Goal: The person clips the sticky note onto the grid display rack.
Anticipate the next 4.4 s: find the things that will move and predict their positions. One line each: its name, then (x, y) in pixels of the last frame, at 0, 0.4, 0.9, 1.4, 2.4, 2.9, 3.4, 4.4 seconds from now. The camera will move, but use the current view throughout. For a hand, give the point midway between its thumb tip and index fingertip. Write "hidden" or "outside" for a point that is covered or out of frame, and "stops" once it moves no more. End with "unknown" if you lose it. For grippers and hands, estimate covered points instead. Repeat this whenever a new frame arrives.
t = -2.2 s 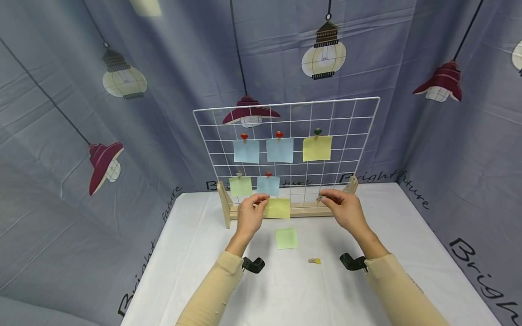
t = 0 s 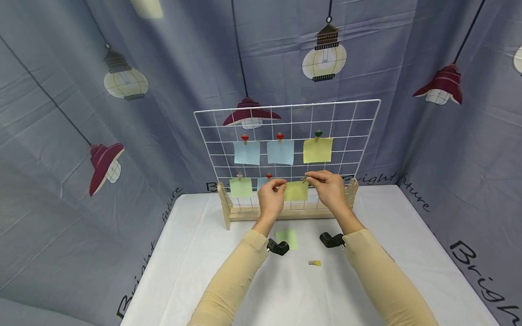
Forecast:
left hand: (293, 183) (294, 181) (294, 180) (294, 180) (294, 181) (293, 182) (294, 183) (285, 192)
right hand: (313, 176) (314, 175) (311, 172) (308, 172) (306, 172) (307, 171) (312, 173) (321, 187)

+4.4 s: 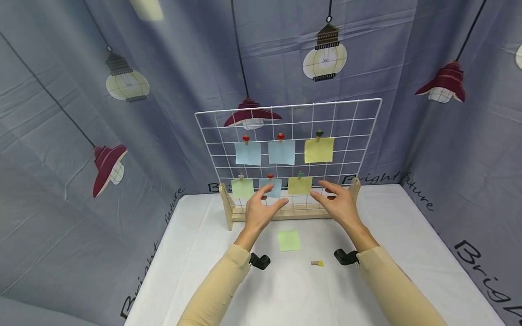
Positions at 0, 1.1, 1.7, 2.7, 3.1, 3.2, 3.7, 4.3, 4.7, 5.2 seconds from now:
left hand: (287, 192) (282, 202) (281, 213) (285, 227) (286, 231) (286, 231) (287, 234) (285, 232) (284, 231) (281, 225)
right hand: (323, 187) (328, 196) (326, 208) (327, 218) (327, 222) (327, 223) (326, 227) (324, 231) (324, 233) (323, 236)

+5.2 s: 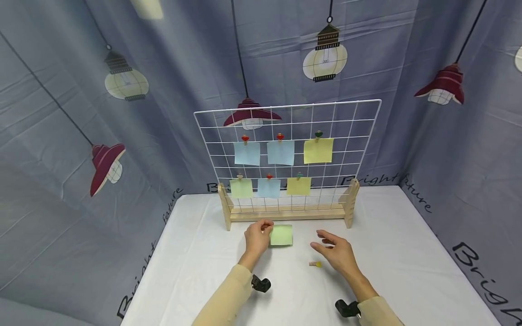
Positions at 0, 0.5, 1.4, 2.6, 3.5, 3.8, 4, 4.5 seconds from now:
light green sticky note: (281, 235) (284, 230) (283, 228) (285, 229) (286, 228) (289, 227) (291, 224) (292, 222)
wooden clip with yellow decoration: (316, 264) (316, 264) (314, 263) (317, 262) (319, 249) (321, 242) (323, 239) (327, 227)
left hand: (280, 225) (282, 220) (280, 219) (282, 220) (284, 218) (286, 217) (287, 215) (288, 211)
right hand: (321, 237) (321, 244) (323, 260) (327, 262) (327, 250) (329, 242) (330, 238) (334, 224)

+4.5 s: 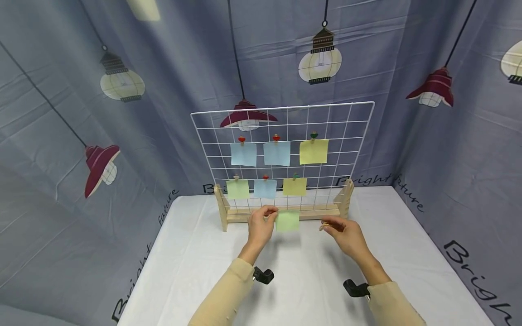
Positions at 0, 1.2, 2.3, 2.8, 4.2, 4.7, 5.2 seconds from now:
light green sticky note: (288, 222) (300, 211) (321, 202) (323, 195) (326, 188) stops
wooden clip with yellow decoration: (323, 226) (327, 203) (332, 189) (331, 183) (329, 175) stops
left hand: (284, 211) (298, 202) (318, 192) (320, 186) (323, 180) stops
right hand: (330, 224) (335, 201) (342, 186) (341, 180) (339, 173) (336, 173) (333, 173)

